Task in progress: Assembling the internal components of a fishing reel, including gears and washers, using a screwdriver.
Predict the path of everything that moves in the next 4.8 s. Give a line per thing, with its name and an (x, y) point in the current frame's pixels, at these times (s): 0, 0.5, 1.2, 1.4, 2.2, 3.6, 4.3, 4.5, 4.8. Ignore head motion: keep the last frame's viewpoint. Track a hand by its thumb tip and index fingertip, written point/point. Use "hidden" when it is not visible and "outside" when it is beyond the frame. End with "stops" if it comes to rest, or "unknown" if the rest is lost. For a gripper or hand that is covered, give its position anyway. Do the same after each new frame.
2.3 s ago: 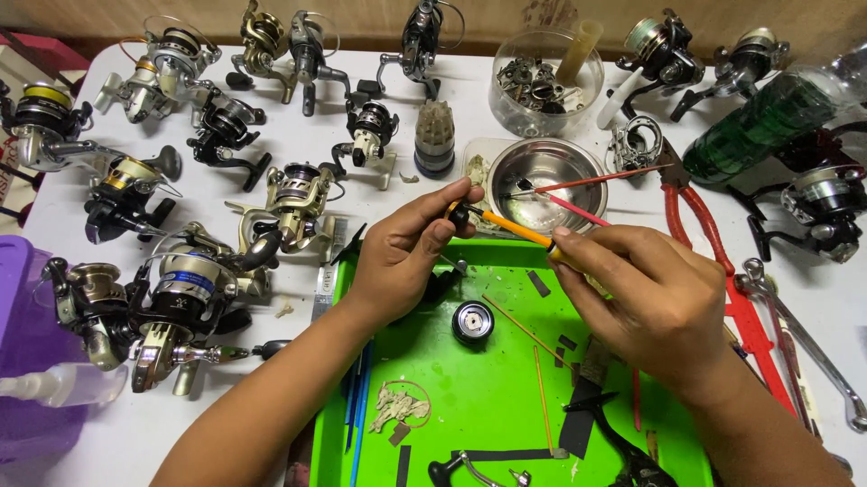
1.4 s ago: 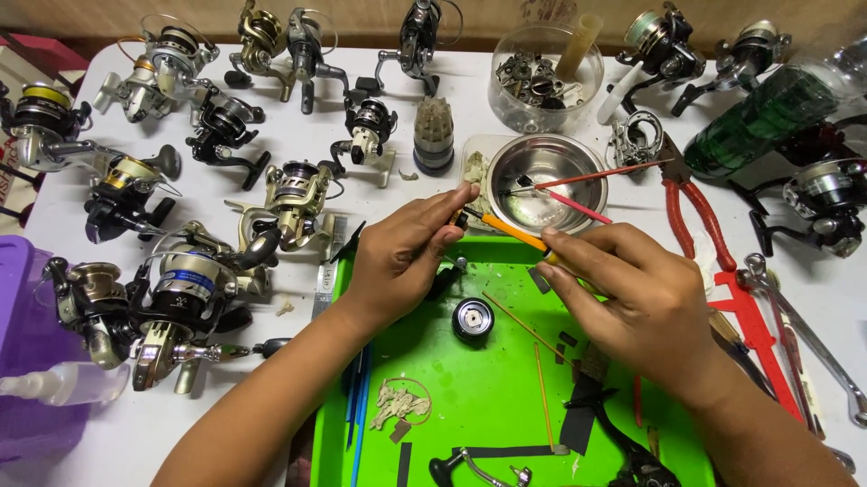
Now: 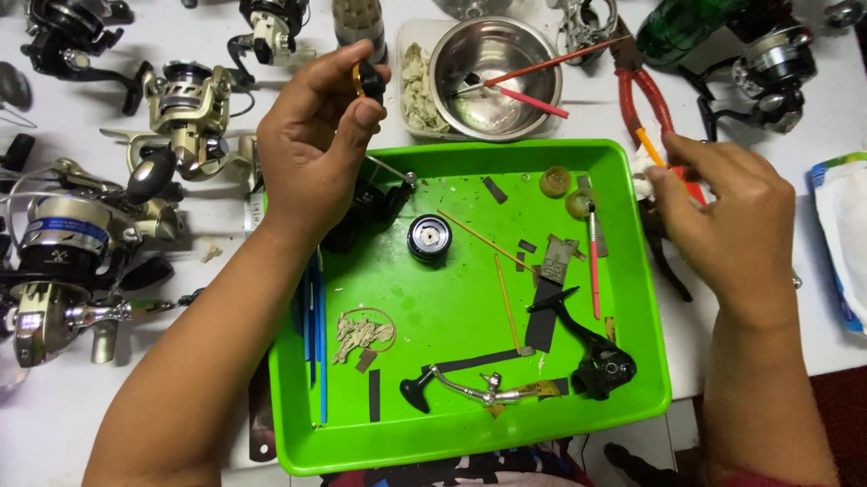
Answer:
black and gold drag knob: (367, 80) (362, 82) (374, 86) (374, 86) (444, 165) (456, 177) (457, 182) stops
yellow screwdriver with orange shaft: (658, 160) (675, 176) stops
dark metal reel spool: (429, 237) (421, 244) (359, 395) (354, 398) (364, 407) stops
left hand: (373, 105)/(365, 52) (366, 105)/(358, 56) (376, 110)/(369, 56) (378, 110)/(364, 48) (449, 195)/(445, 138) (461, 202)/(455, 146) (456, 206)/(465, 150) (460, 200)/(454, 172) (460, 208)/(461, 168)
right hand: (656, 167)/(666, 137) (436, 267)/(401, 225) (376, 418)/(345, 410) (372, 421)/(344, 417) (458, 169)/(463, 151) (466, 185)/(472, 173) (464, 190)/(471, 174) stops

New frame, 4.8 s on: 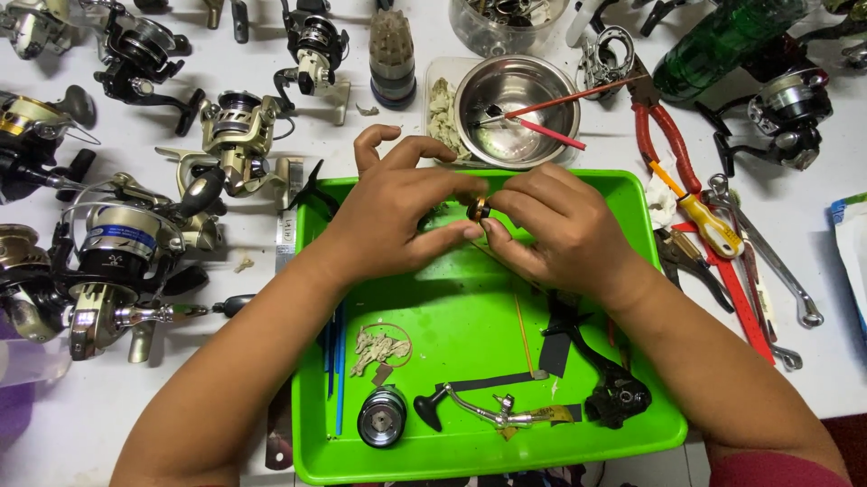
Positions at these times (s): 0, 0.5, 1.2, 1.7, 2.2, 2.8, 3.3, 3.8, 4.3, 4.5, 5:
black and gold drag knob: (478, 208) (481, 207) (481, 208) (482, 209) (481, 210) (480, 204) (480, 205) (483, 210) (425, 372) stops
left hand: (481, 230)/(483, 193) (482, 229)/(479, 194) (480, 224)/(477, 197) (478, 229)/(486, 183) (479, 216)/(483, 194) (482, 224)/(476, 189) (484, 225)/(476, 189) (474, 222)/(478, 157) (384, 138)/(376, 102) (359, 141)/(388, 116) (396, 161)/(398, 123)
right hand: (485, 217)/(493, 202) (486, 216)/(495, 203) (485, 217)/(494, 205) (488, 215)/(497, 201) (489, 215)/(496, 205) (490, 211)/(494, 199) (488, 213)/(493, 197) (485, 219)/(493, 208) (428, 383)/(444, 363) (446, 317)/(489, 319) (529, 291)/(500, 236)

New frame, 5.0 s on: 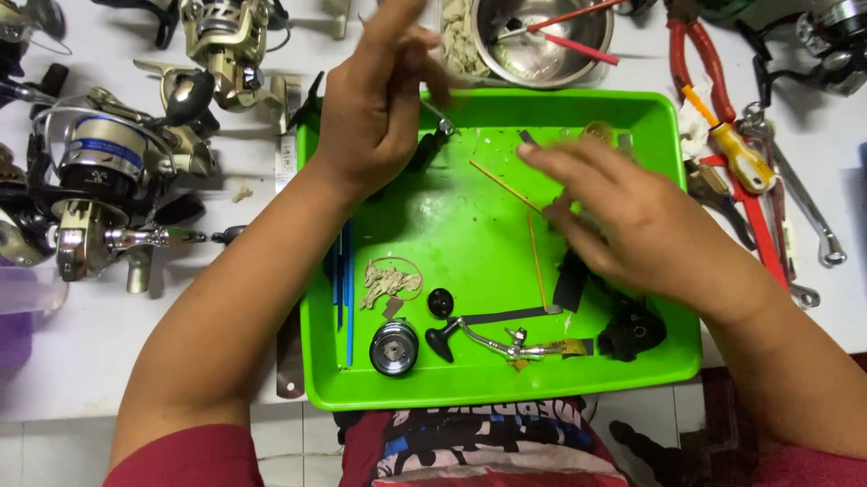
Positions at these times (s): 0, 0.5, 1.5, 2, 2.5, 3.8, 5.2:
dark metal reel spool: (394, 349) (388, 338) (540, 62) (503, 52) (506, 63) (504, 75) (490, 75)
screwdriver with clear amber handle: (713, 180) (713, 180) (713, 180) hidden hidden (730, 192) (740, 41)
left hand: (411, 59)/outside (450, 73)/(469, 17) (564, 59)/outside (514, 41)/outside (512, 58)/(546, 8) (510, 47)/(535, 42) (507, 70)/(514, 31)
right hand: (551, 215)/(526, 149) (382, 352)/(362, 342) (542, 89)/outside (628, 68)/(623, 27) (704, 147)/(693, 124) (740, 213)/(735, 194) (586, 66)/(623, 51)

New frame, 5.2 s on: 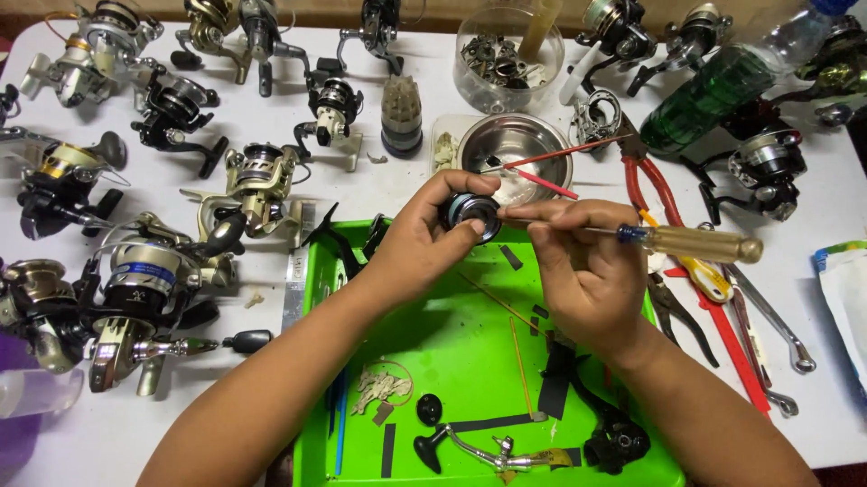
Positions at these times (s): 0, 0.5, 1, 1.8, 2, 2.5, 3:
screwdriver with clear amber handle: (637, 235) (616, 263) (620, 237) (628, 216) (622, 199) (572, 180) (560, 191)
left hand: (482, 222)/(487, 193) (478, 229)/(484, 202) (479, 228)/(486, 200) (491, 228)/(491, 208) (493, 230)/(486, 212) (503, 242)/(490, 218) (468, 198)/(473, 192)
right hand: (538, 230)/(562, 226) (528, 244)/(551, 243) (529, 233)/(556, 229) (545, 225)/(573, 219) (547, 215)/(571, 205) (543, 203)/(548, 191) (529, 236)/(536, 217)

